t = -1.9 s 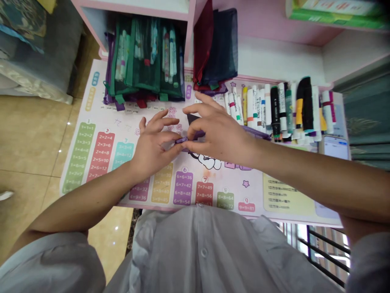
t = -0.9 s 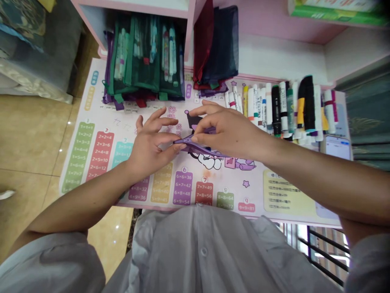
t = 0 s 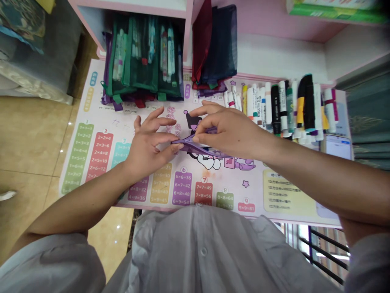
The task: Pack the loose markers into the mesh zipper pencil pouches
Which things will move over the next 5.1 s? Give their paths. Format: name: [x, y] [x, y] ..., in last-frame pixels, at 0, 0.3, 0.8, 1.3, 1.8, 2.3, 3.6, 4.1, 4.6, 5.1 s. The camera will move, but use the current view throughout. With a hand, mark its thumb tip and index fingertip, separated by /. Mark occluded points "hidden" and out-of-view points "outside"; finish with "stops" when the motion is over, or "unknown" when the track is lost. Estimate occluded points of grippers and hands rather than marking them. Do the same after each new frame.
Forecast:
purple mesh zipper pouch: [210, 148] [209, 148] [209, 147] [208, 146] [207, 146] [207, 145] [206, 142] stops
left hand: [182, 146]/[178, 145] [182, 145]/[178, 145] [181, 145]/[176, 144] [180, 144]/[176, 144] [179, 143]/[174, 143] [177, 141]/[173, 141] [174, 139]/[171, 139] [174, 137]/[170, 138] stops
right hand: [195, 137]/[195, 143] [195, 137]/[197, 144] [198, 136]/[199, 144] [202, 136]/[202, 143] [203, 136]/[203, 142] [205, 136]/[207, 143] [210, 135]/[211, 141] [214, 135]/[216, 142] [216, 135]/[220, 142] [220, 135]/[222, 142]

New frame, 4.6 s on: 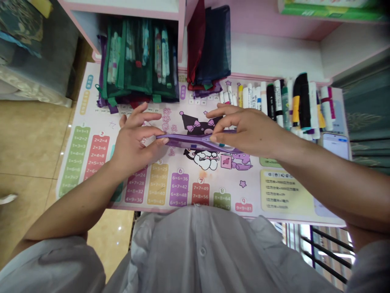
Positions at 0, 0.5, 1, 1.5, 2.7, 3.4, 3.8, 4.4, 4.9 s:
right hand: [211, 136]/[215, 143] [214, 136]/[217, 143] [218, 136]/[219, 143] [221, 137]/[222, 143] [227, 139]/[230, 144] [235, 139]/[240, 144] [240, 138]/[244, 143] [245, 137]/[250, 143] [250, 137]/[256, 143]

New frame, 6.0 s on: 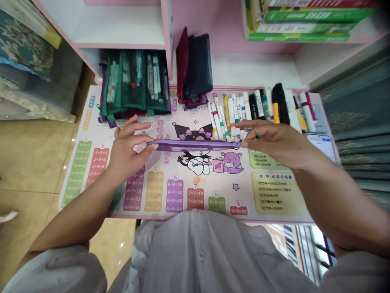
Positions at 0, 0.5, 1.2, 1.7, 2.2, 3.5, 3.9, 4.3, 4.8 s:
purple mesh zipper pouch: [194, 146] [192, 155] [199, 179] [96, 103] [145, 75] [158, 80] stops
dark red mesh zipper pouch: [182, 63] [182, 63] [182, 63] [182, 63] [182, 63] [184, 56] [199, 76] [192, 134] [193, 152]
left hand: [156, 145]/[153, 146] [154, 146]/[152, 145] [159, 148]/[157, 158] [101, 103]/[112, 114] [134, 81]/[138, 91] [179, 80]/[181, 82] [164, 90]/[169, 93] [161, 155]/[174, 158] [169, 160]/[180, 159]
right hand: [239, 142]/[245, 147] [211, 153]/[217, 144] [205, 138]/[204, 136] [203, 145]/[203, 135] [203, 143]/[202, 137] [202, 142]/[199, 137] [208, 148]/[211, 139] [211, 127]/[213, 100] [208, 141]/[210, 146]

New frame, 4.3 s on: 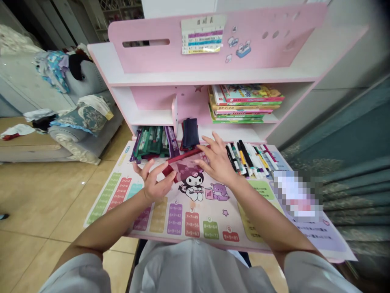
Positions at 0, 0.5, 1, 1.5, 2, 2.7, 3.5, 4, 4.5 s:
dark red mesh zipper pouch: [185, 163] [189, 176] [195, 179] [198, 181] [196, 184] stops
left hand: [170, 175]/[177, 176] [174, 183]/[181, 181] [176, 175]/[174, 173] [179, 178]/[174, 178] [179, 179]/[174, 179] [179, 180]/[173, 180] [180, 184]/[174, 184] stops
right hand: [195, 161]/[196, 149] [197, 171]/[200, 174] [195, 176]/[197, 180] [182, 172]/[185, 175] [176, 173]/[179, 178] [181, 175]/[183, 179] [184, 179]/[185, 182] [186, 180]/[186, 184] [188, 179]/[188, 183]

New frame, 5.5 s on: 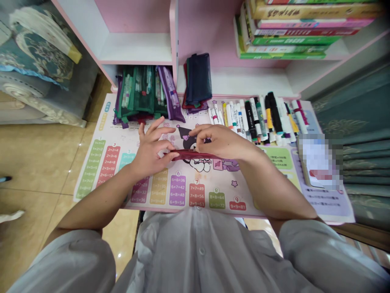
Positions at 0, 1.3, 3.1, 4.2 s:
right hand: [200, 148]/[201, 153] [205, 146]/[207, 150] [211, 146]/[215, 149] unknown

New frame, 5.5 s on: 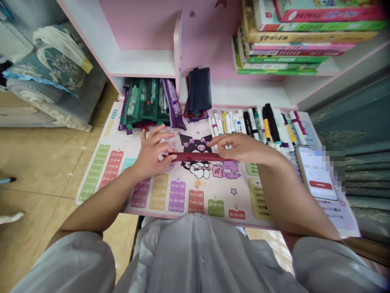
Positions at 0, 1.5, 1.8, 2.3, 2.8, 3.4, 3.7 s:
right hand: [223, 155]/[228, 158] [229, 155]/[239, 158] [231, 155]/[240, 159] [232, 156]/[242, 159] [236, 155]/[246, 159] [241, 154]/[251, 159] [244, 154]/[254, 158]

